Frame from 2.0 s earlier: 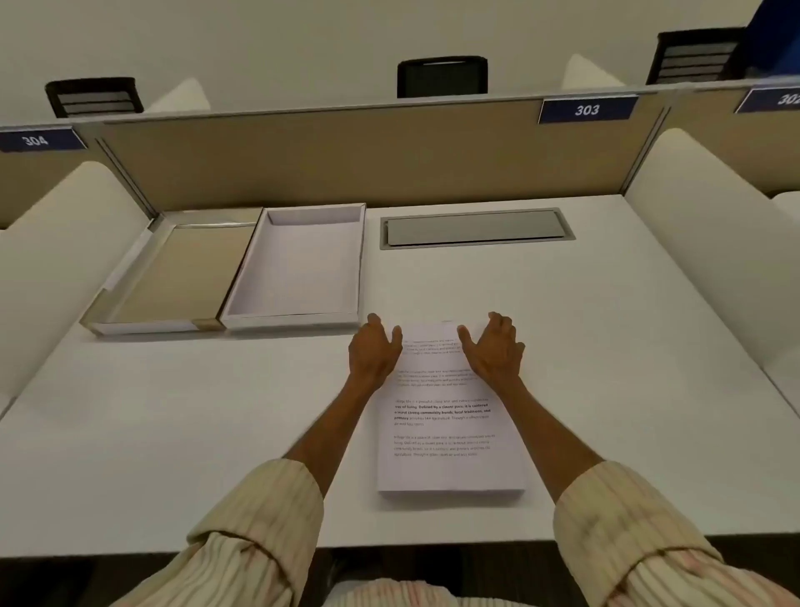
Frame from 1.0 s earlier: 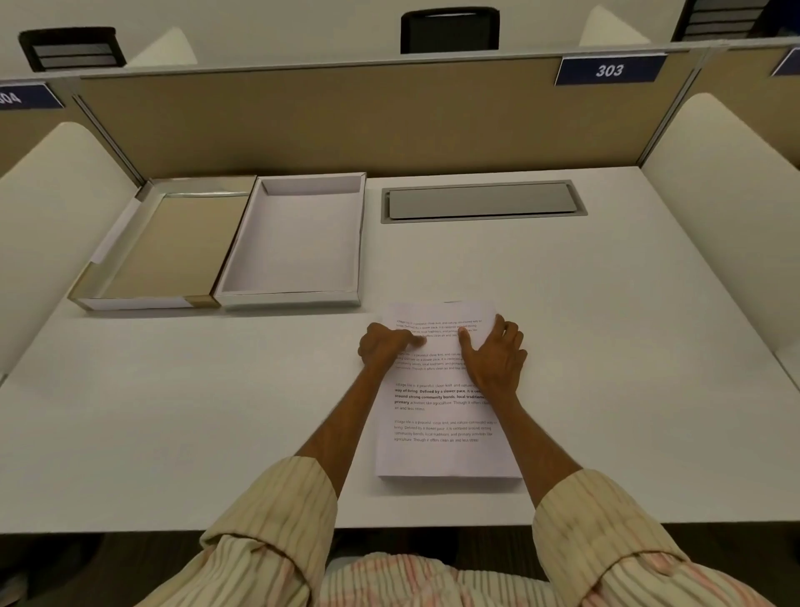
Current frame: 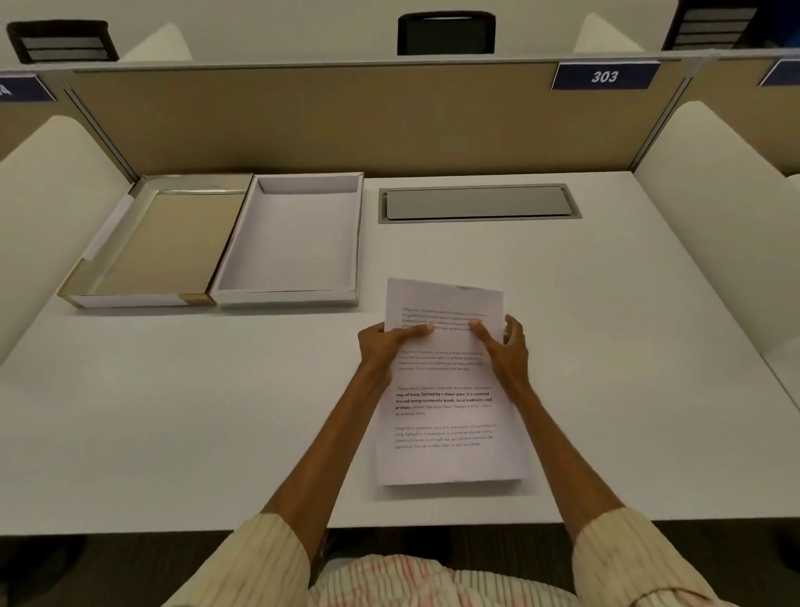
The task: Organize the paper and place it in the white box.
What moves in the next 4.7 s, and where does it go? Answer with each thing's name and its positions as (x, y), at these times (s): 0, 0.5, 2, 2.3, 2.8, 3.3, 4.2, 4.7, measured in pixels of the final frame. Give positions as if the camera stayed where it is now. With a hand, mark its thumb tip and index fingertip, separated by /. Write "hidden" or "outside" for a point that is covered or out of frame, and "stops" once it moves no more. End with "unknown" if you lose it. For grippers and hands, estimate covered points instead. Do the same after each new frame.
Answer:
stack of printed paper: (448, 378) (444, 319) (445, 323) (426, 316) (352, 276) (295, 233) stops
left hand: (435, 333)/(419, 327) (415, 289)/(402, 263) (420, 349)/(401, 321) (412, 344)/(385, 321) (336, 288)/(316, 284) (259, 232)/(266, 237) (259, 228)/(259, 237) (265, 238)/(253, 235)
right hand: (472, 322)/(500, 317) (494, 291)/(498, 281) (463, 335)/(475, 319) (445, 319)/(457, 323) (383, 262)/(389, 277) (335, 222)/(341, 235) (319, 217)/(330, 229) (322, 224)/(337, 237)

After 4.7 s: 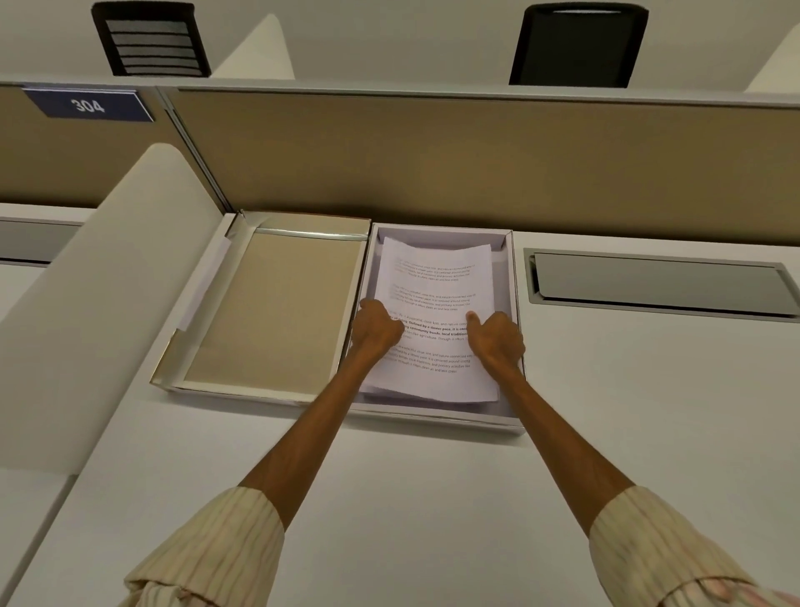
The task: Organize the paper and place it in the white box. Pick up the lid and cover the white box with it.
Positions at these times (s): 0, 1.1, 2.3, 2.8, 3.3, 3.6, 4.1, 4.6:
stack of printed paper: (432, 320) (434, 339) (416, 361) stops
gold-trimmed box lid: (272, 308) (272, 308) (272, 308) (272, 309) (259, 280) (295, 265) (380, 254) (406, 277)
left hand: (400, 325)/(381, 316) (385, 339)/(384, 341) (257, 371)/(191, 380) (258, 391)/(238, 397) (270, 387)/(220, 364) (312, 377)/(247, 339) (327, 363)/(329, 337) (333, 358)/(322, 366)
right hand: (473, 312)/(485, 325) (469, 328)/(493, 317) (312, 370)/(334, 344) (300, 405)/(322, 401) (298, 379)/(317, 370) (313, 265)/(319, 267) (341, 253)/(400, 223) (462, 298)/(475, 280)

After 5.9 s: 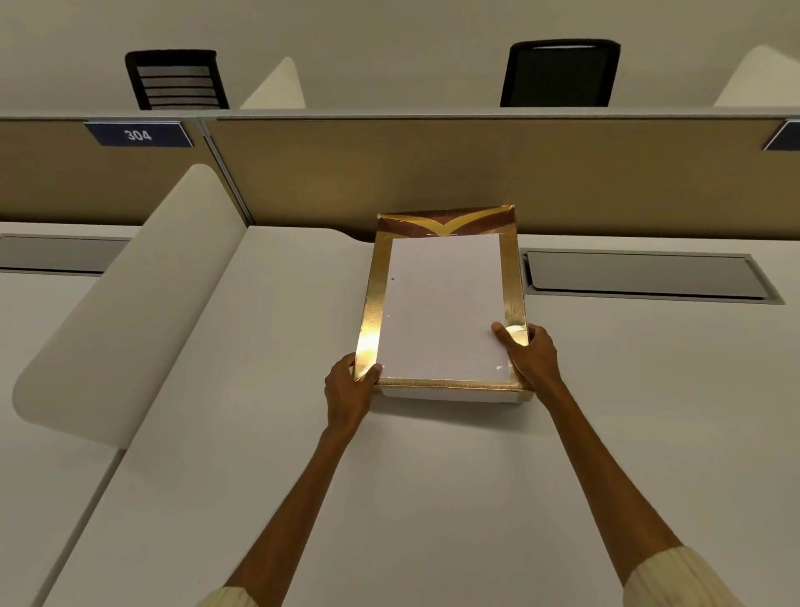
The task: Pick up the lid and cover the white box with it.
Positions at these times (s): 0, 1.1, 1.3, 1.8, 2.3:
left hand: (380, 366)/(362, 361) (386, 273)/(379, 275) (386, 250)/(377, 255) (384, 255)/(373, 259) (405, 263)/(383, 254)
right hand: (495, 326)/(511, 331) (489, 275)/(504, 285) (495, 256)/(498, 278) (509, 255)/(512, 271) (496, 261)/(509, 264)

